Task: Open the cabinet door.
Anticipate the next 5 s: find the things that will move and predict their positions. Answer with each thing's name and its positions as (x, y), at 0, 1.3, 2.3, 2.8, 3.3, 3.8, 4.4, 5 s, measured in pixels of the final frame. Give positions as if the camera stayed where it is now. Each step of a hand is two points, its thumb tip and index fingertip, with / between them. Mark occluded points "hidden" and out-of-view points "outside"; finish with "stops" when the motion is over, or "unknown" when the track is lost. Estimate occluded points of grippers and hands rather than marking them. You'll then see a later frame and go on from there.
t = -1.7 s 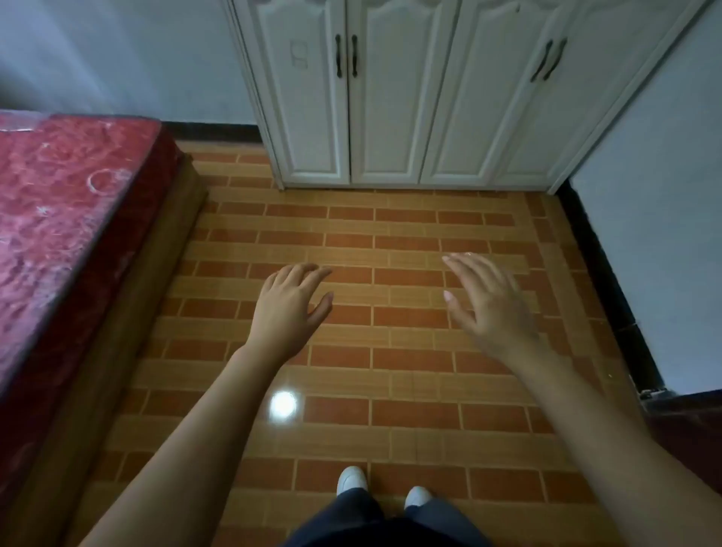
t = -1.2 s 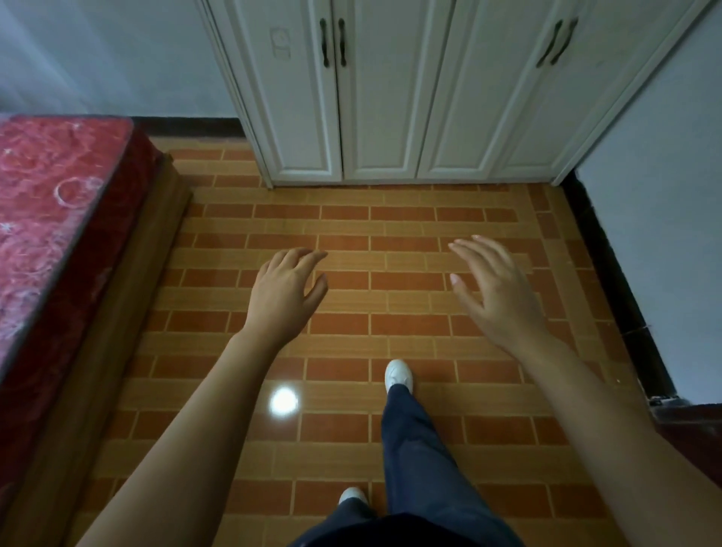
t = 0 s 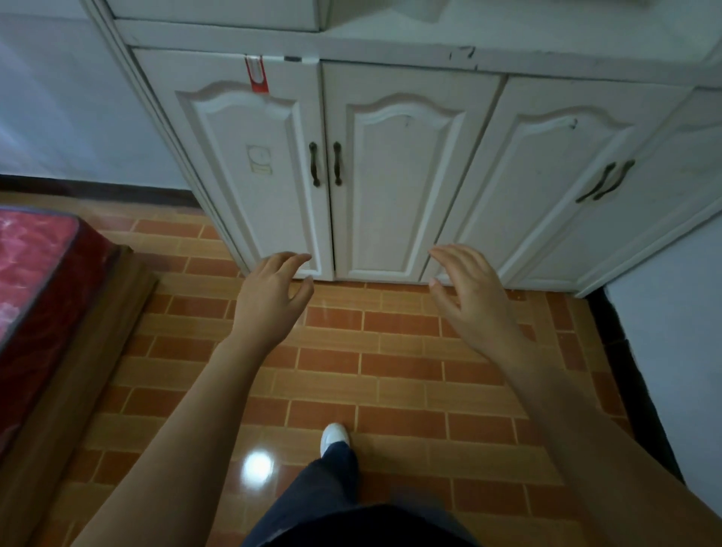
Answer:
left hand: (308, 277)/(306, 254) (319, 136)/(306, 130) (324, 185)/(316, 174) (318, 208)/(308, 195) (319, 181)/(303, 163) (316, 172)/(304, 161) (315, 173)/(308, 167) (310, 185)/(299, 173)
right hand: (431, 274)/(429, 253) (384, 100)/(372, 99) (365, 170)/(360, 159) (371, 197)/(367, 183) (356, 185)/(350, 167) stops

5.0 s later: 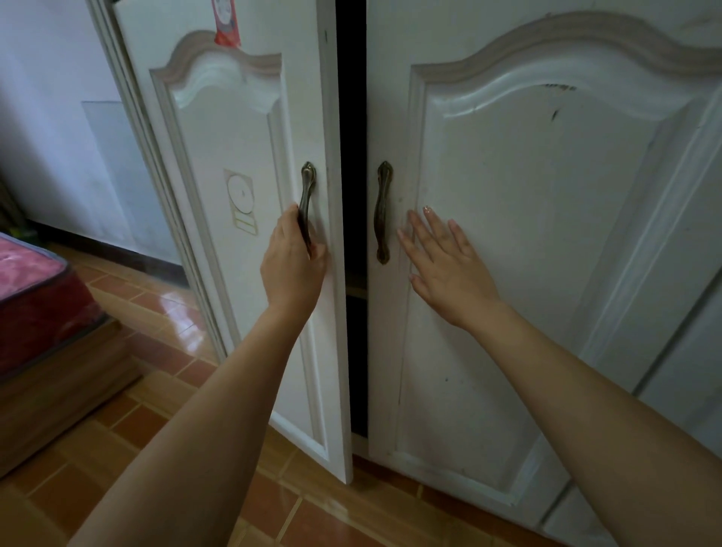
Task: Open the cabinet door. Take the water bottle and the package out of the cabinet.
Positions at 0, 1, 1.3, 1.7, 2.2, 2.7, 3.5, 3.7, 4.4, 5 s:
white cabinet door with red sticker: (254, 237) (214, 254) (190, 264) (175, 268) (141, 260) (93, 277) (77, 277) (74, 274) (169, 277) (169, 277)
left hand: (315, 235)/(298, 210) (219, 270)/(197, 231) (171, 283)/(148, 222) (161, 298)/(176, 267) (118, 318)/(98, 265) outside outside (5, 371)/outside (301, 318)/(302, 269) (324, 314)/(335, 268)
right hand: (416, 270)/(404, 225) (404, 276)/(400, 228) (400, 285)/(398, 238) (393, 291)/(391, 245) (331, 309)/(333, 266) (235, 349)/(225, 310) (200, 354)/(182, 318) (239, 339)/(231, 308) (377, 292)/(374, 257) (372, 277)/(373, 230)

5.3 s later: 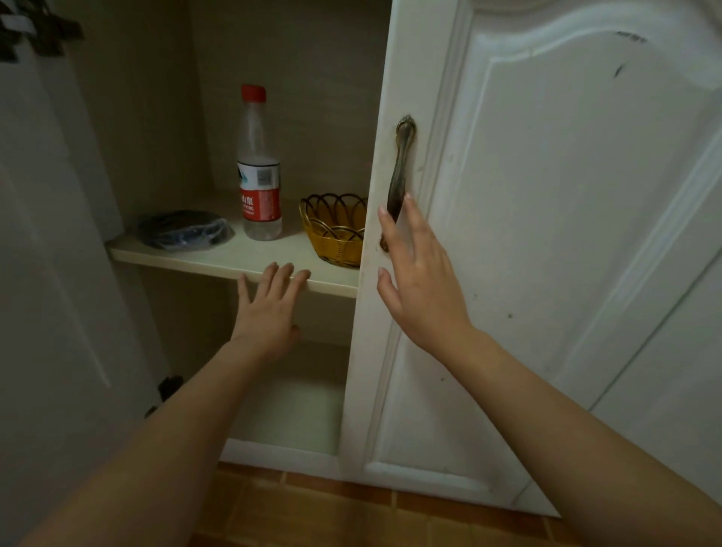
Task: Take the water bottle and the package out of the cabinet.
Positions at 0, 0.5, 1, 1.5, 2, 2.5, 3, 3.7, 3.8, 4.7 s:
plain white cabinet door: (536, 242) (536, 242) (540, 264) (551, 289) (571, 305) (580, 322) (655, 367) outside outside outside
left hand: (303, 321)/(306, 263) (302, 312)/(310, 260) (298, 316)/(305, 260) (302, 320)/(301, 264) (339, 442)/(385, 394) outside/(432, 480) outside outside outside outside
right hand: (378, 265)/(385, 205) (375, 221)/(402, 186) (371, 220)/(387, 208) (382, 276)/(429, 255) (415, 317)/(465, 288) (480, 389)/(552, 354) outside unknown

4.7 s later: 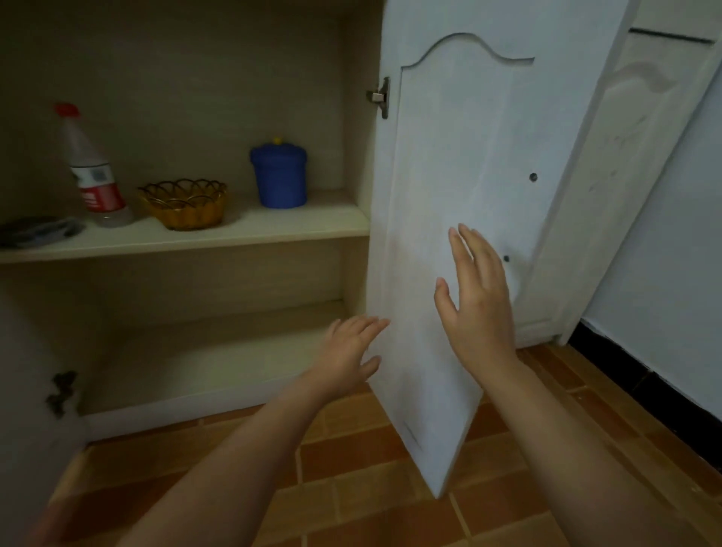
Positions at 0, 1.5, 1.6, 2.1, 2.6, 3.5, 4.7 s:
left hand: (381, 349)/(389, 311) (114, 246)/(117, 228) (114, 237)/(117, 220) (86, 227)/(86, 213) (44, 240)/(19, 217) (38, 250)/(30, 228) (19, 235)/(38, 214)
right hand: (443, 276)/(452, 230) (192, 228)/(199, 212) (179, 221)/(186, 205) (150, 198)/(156, 187) (117, 203)/(119, 194) (115, 206)/(123, 203) (109, 241)/(109, 220)

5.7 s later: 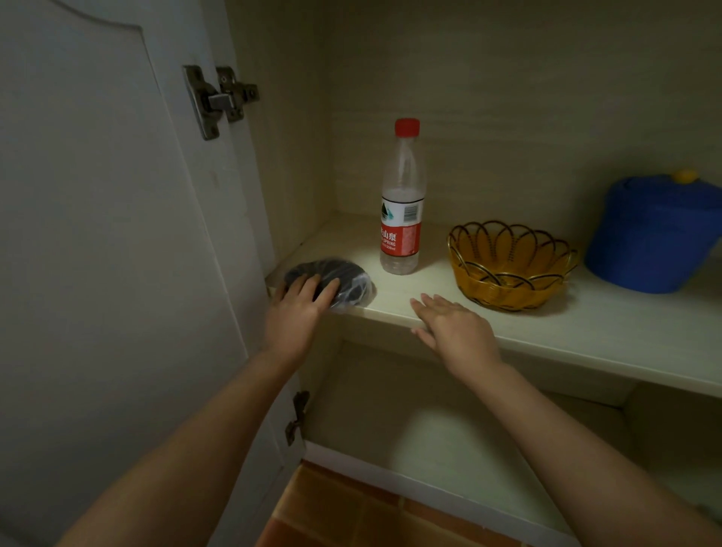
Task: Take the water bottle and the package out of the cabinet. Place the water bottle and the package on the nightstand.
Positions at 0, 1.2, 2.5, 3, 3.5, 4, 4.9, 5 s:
water bottle with red cap: (403, 200) (403, 199) (499, 84) hidden hidden hidden hidden hidden
dark round package in clear plastic: (327, 283) (314, 254) (307, 150) hidden hidden hidden hidden hidden
left hand: (300, 334)/(324, 290) (299, 274)/(310, 250) (266, 208)/(299, 170) unknown
right hand: (410, 322)/(409, 289) (384, 218)/(418, 208) (450, 137)/(521, 127) unknown

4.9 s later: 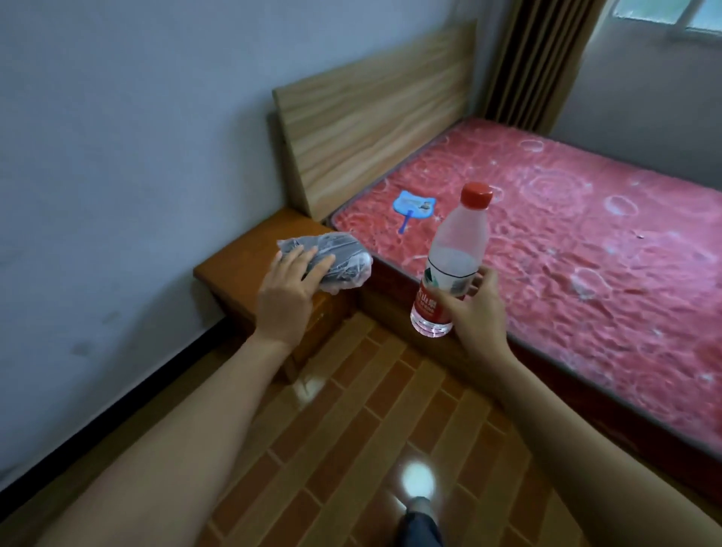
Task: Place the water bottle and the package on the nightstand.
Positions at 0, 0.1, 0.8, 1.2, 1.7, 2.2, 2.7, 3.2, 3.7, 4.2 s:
water bottle with red cap: (453, 262) (438, 246) (362, 171) (315, 157) (288, 168) (279, 194) (275, 202) stops
dark round package in clear plastic: (328, 261) (323, 250) (288, 198) (260, 188) (248, 201) (249, 225) (252, 238) (256, 246) stops
left hand: (314, 276)/(323, 254) (309, 263)/(317, 244) (283, 213)/(285, 198) (259, 205)/(256, 186) (249, 216)/(245, 199) (250, 236)/(246, 223) (256, 247)/(252, 239) (270, 260)/(261, 247) (270, 244)/(257, 241) (271, 248)/(254, 239)
right hand: (427, 286)/(462, 267) (417, 269)/(448, 249) (357, 187)/(369, 172) (311, 173)/(322, 158) (286, 179)/(292, 169) (280, 205)/(284, 195) (275, 213)/(278, 201) stops

